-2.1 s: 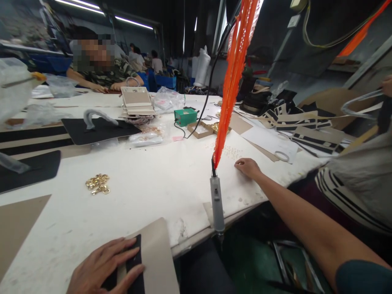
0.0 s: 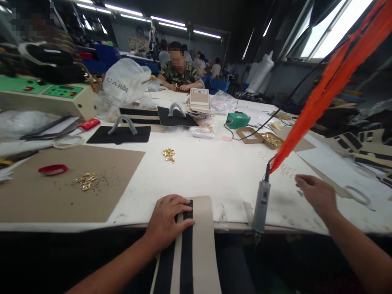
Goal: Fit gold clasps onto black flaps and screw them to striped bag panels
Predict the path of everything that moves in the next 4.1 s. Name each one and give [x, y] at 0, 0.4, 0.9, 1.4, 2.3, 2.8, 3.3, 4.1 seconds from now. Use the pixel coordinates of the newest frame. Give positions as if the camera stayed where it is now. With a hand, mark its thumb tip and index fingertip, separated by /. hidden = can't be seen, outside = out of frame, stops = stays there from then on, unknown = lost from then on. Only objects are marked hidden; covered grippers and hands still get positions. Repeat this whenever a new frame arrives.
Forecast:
beige bag panel with black stripes: [189, 249] [189, 277] [189, 286] [190, 284] [191, 273] [191, 277] [189, 282] [190, 287]
grey electric screwdriver: [261, 207] [261, 207] [261, 207] [261, 207] [261, 207] [239, 184] [219, 187] hidden
right hand: [298, 180]/[296, 179] [214, 218]/[214, 219] [191, 216]/[191, 219] [192, 216]/[192, 218] [258, 213]/[278, 203] [217, 196]/[220, 181] [189, 191]/[196, 198] unknown

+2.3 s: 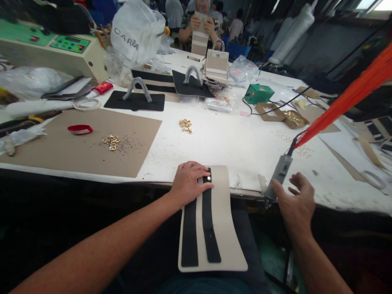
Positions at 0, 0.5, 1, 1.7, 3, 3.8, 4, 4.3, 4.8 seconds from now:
beige bag panel with black stripes: [209, 219] [210, 221] [209, 224] [210, 226] [210, 218] [149, 217] [165, 219] [152, 228] [158, 229]
grey electric screwdriver: [278, 177] [268, 148] [244, 150] hidden [277, 179] stops
left hand: [212, 185]/[210, 177] [213, 185]/[211, 176] [213, 186]/[210, 176] [212, 183]/[209, 177] [213, 188]/[212, 179] [134, 215]/[154, 201] [151, 215]/[161, 211] [146, 219]/[158, 216] [146, 221]/[154, 218]
right hand: [274, 180]/[294, 173] [245, 157]/[248, 145] [216, 152]/[221, 160] unknown

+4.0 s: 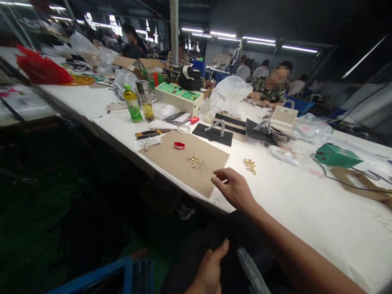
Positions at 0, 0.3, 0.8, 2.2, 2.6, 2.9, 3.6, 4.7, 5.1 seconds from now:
beige bag panel with black stripes: [236, 249] [223, 251] [231, 256] [327, 293] outside outside [337, 293] [295, 288] [292, 288]
gold clasp: hidden hidden [203, 169] [347, 292] outside outside hidden hidden hidden
left hand: [227, 237]/[227, 237] [223, 238]/[225, 241] [224, 240]/[222, 241] outside outside outside/[304, 283] [320, 284]/[321, 276] [288, 232]/[289, 224] [287, 233]/[289, 225]
right hand: [214, 178]/[214, 175] [193, 165]/[195, 166] [204, 170]/[204, 172] outside outside outside outside/[330, 289] [309, 235]/[307, 229] outside

